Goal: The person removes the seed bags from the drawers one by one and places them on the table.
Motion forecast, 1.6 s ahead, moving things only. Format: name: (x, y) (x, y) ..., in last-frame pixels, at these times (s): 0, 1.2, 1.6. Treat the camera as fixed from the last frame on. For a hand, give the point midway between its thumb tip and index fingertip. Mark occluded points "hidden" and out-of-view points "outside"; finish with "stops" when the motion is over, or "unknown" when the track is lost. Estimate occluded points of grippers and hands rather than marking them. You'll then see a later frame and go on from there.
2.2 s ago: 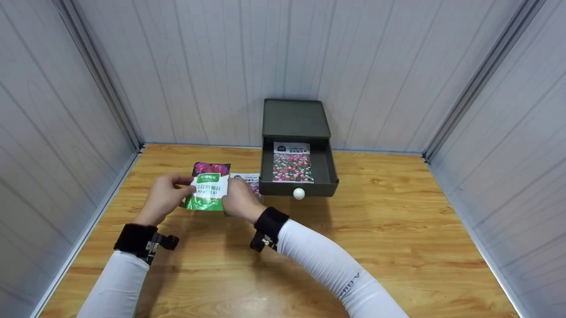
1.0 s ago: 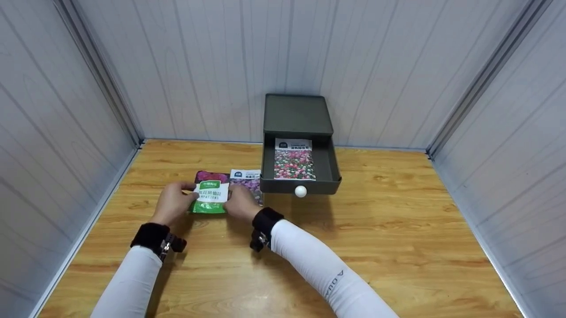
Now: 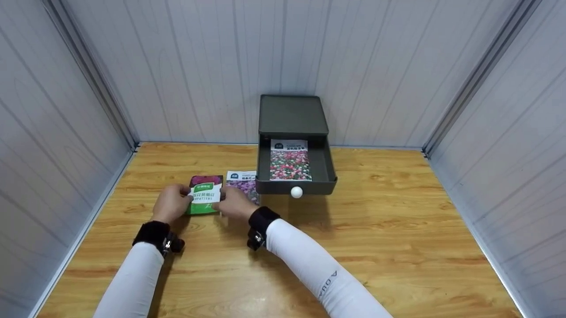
left hand: (188, 191) (189, 189) (196, 168)
right hand: (212, 200) (211, 191) (211, 180)

